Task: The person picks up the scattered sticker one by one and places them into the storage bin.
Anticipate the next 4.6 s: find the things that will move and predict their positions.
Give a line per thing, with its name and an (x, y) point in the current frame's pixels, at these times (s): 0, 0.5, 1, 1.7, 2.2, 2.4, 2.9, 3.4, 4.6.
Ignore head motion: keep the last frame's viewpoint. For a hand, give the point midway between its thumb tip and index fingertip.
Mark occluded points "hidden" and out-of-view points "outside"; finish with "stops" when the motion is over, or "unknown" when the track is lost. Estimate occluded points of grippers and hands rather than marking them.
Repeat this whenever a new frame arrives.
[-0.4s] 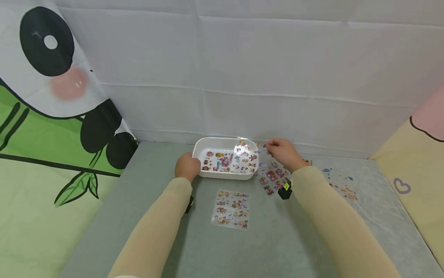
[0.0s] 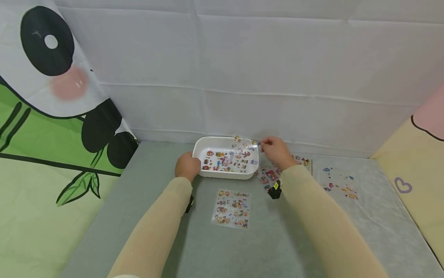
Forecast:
clear sticker sheet with small cartoon figures: (243, 154) (240, 154) (236, 152) (230, 158) (224, 161) stops
right hand: (255, 145) (251, 146) (247, 143) (239, 151) (240, 151) (240, 152) (243, 155) (242, 160) (245, 184)

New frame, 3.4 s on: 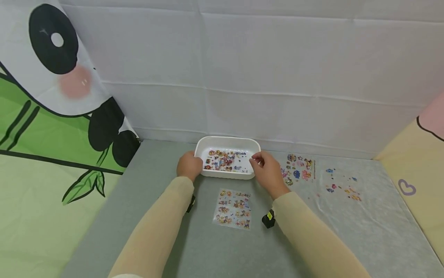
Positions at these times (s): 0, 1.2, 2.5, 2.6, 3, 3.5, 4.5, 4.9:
right hand: (245, 159) (247, 184) (243, 195) (243, 195) (243, 196) (242, 200) (243, 192) (244, 192)

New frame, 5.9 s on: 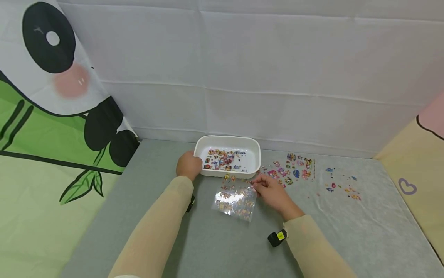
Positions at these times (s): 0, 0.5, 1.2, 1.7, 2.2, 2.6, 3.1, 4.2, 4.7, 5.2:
clear sticker sheet with orange cartoon figures: (235, 197) (231, 187) (230, 167) (232, 155) (234, 152) (233, 153) (234, 156) (229, 160) stops
right hand: (247, 184) (242, 175) (243, 156) (243, 145) (244, 144) (244, 145) (243, 147) (249, 151) (265, 152) (271, 149)

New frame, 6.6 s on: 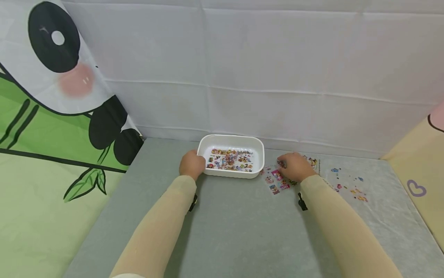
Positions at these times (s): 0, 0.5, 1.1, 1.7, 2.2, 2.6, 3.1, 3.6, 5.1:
clear sticker sheet with pink stickers: (279, 178) (279, 178) (279, 178) (278, 177) (275, 177) (275, 177) (275, 177) (276, 175) (284, 161)
right hand: (271, 164) (272, 164) (273, 165) (278, 168) (278, 167) (278, 167) (279, 165) (282, 166) (294, 152)

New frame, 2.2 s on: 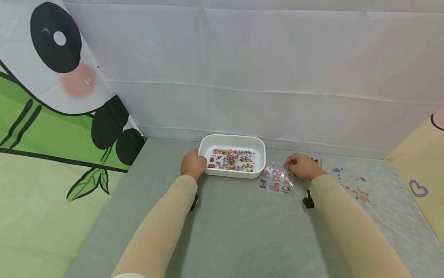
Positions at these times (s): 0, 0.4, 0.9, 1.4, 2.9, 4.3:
clear sticker sheet with pink stickers: (276, 177) (276, 177) (277, 177) (277, 175) (285, 161) hidden
right hand: (280, 167) (280, 167) (281, 165) (284, 166) (295, 152) unknown

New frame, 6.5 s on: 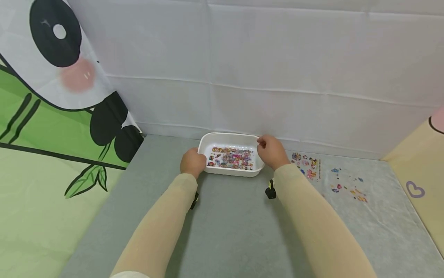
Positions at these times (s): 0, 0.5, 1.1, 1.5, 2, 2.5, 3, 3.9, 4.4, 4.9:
right hand: (252, 143) (258, 147) (267, 153) (283, 158) (311, 164) (333, 174) (344, 175) (349, 178) stops

